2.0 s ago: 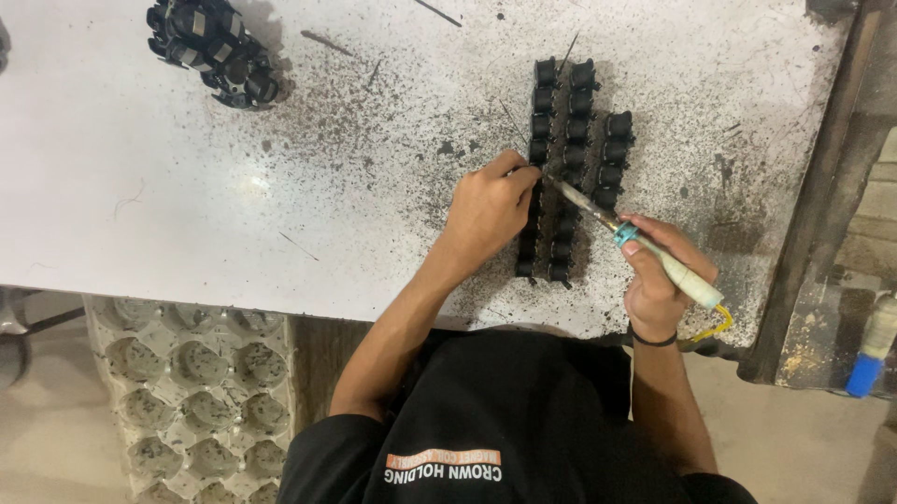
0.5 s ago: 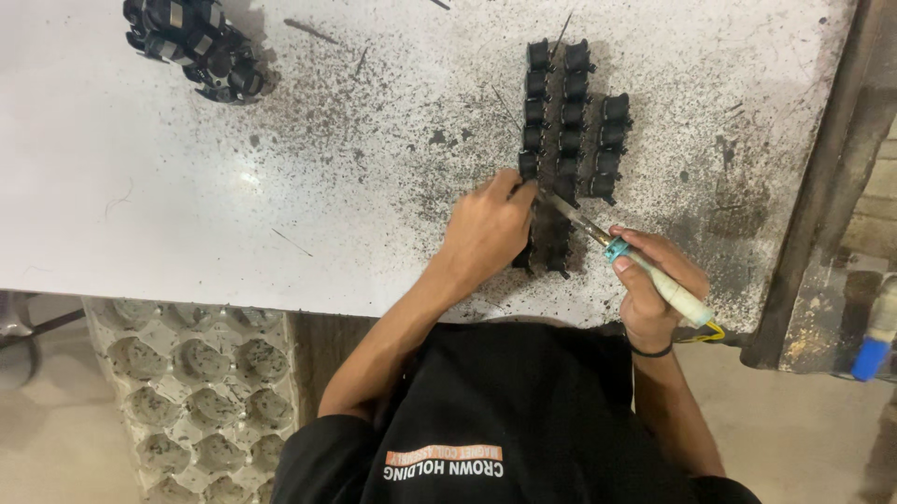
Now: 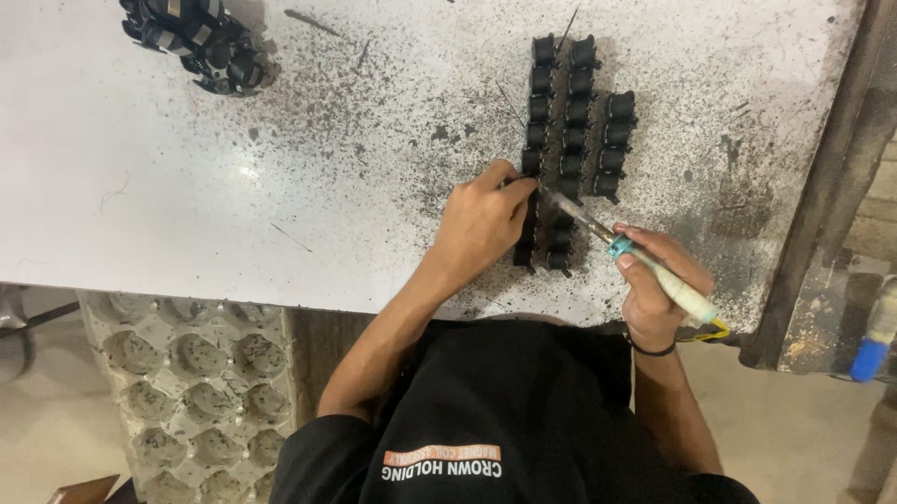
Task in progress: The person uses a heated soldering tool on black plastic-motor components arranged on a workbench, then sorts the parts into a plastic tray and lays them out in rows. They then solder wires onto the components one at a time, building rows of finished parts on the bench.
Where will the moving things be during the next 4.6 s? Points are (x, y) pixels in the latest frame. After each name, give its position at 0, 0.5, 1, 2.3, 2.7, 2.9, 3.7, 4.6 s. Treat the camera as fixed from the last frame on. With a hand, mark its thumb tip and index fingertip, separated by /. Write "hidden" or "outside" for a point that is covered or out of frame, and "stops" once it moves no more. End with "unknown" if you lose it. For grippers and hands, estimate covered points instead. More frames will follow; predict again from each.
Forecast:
soldering iron with cream and teal handle: (628, 252) (628, 252) (624, 254) (618, 282) (626, 276) (613, 286) (616, 283) (653, 295)
left hand: (521, 194)/(532, 184) (518, 197)/(530, 185) (516, 194)/(530, 179) (524, 225)/(528, 214) (516, 225)/(528, 209) (517, 220)/(530, 206) (520, 218)/(526, 211) (514, 222)/(517, 213)
right hand: (629, 257)/(632, 234) (631, 259)/(633, 234) (624, 260)/(631, 237) (617, 290)/(622, 265) (626, 283)/(628, 260) (613, 288)/(617, 266) (617, 289)/(621, 265) (645, 301)/(649, 277)

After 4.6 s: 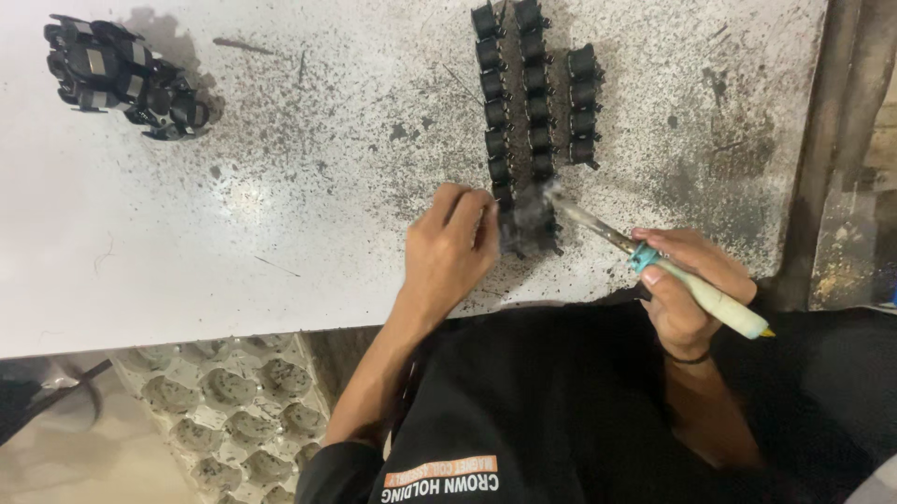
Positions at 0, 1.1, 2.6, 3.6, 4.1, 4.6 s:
soldering iron with cream and teal handle: (652, 260) (616, 273) (608, 286) (615, 303) stops
left hand: (492, 210)/(491, 201) (501, 235)/(509, 217) (501, 234)/(509, 214) (504, 271)/(513, 247) stops
right hand: (644, 268)/(644, 242) (622, 276)/(617, 254) (611, 288)/(611, 266) (620, 307)/(616, 282) (619, 302)/(614, 280) (617, 309)/(616, 286)

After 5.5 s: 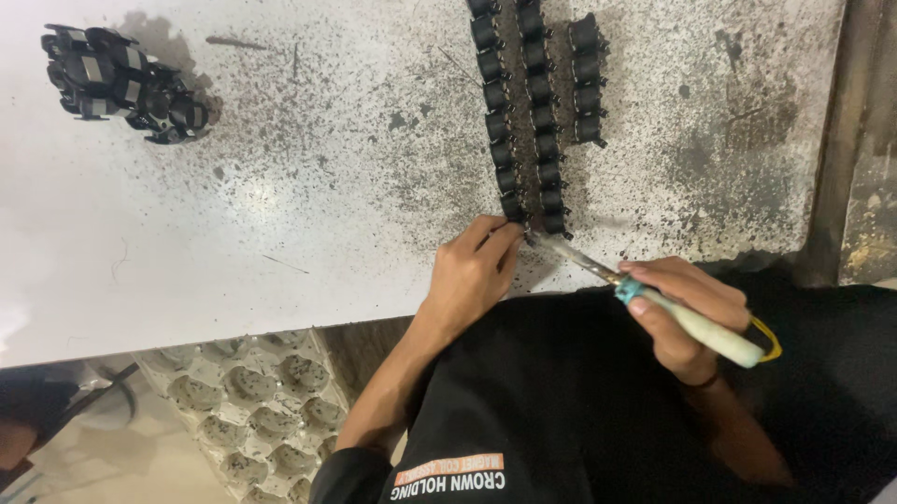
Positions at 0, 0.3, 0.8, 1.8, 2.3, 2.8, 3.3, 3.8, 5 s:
soldering iron with cream and teal handle: (638, 293) (702, 279) (672, 286) (669, 290) (664, 289) (678, 264) (669, 259) (672, 252) (723, 237)
left hand: (515, 243)/(519, 228) (506, 253)/(518, 234) (545, 246)/(555, 222) (541, 253)/(555, 224) (544, 252)/(557, 226) (513, 223)/(531, 194) (543, 221)/(555, 198) (543, 215)/(555, 196) (509, 230)/(529, 211)
right hand: (646, 293)/(645, 270) (715, 289)/(708, 264) (677, 290)/(673, 265) (673, 293)/(672, 266) (672, 295)/(668, 269) (688, 271)/(682, 245) (673, 266)/(670, 240) (679, 257)/(672, 231) (723, 247)/(724, 218)

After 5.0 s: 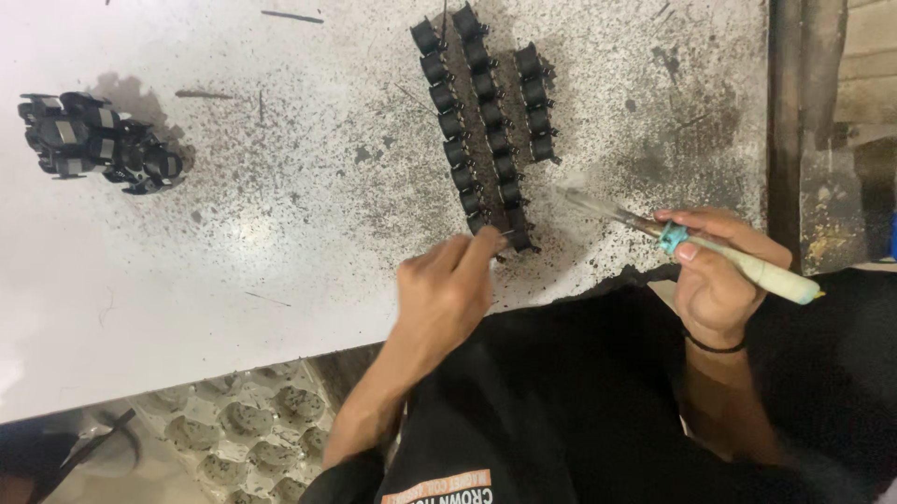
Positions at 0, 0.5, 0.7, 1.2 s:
soldering iron with cream and teal handle: (681, 241) (636, 239) (633, 239) (634, 229)
left hand: (475, 251)/(490, 232) (500, 207)/(510, 179) (506, 215)/(511, 188) (512, 214)/(516, 191)
right hand: (683, 250)/(679, 222) (639, 246)/(636, 221) (634, 244)/(633, 219) (637, 236)/(632, 210)

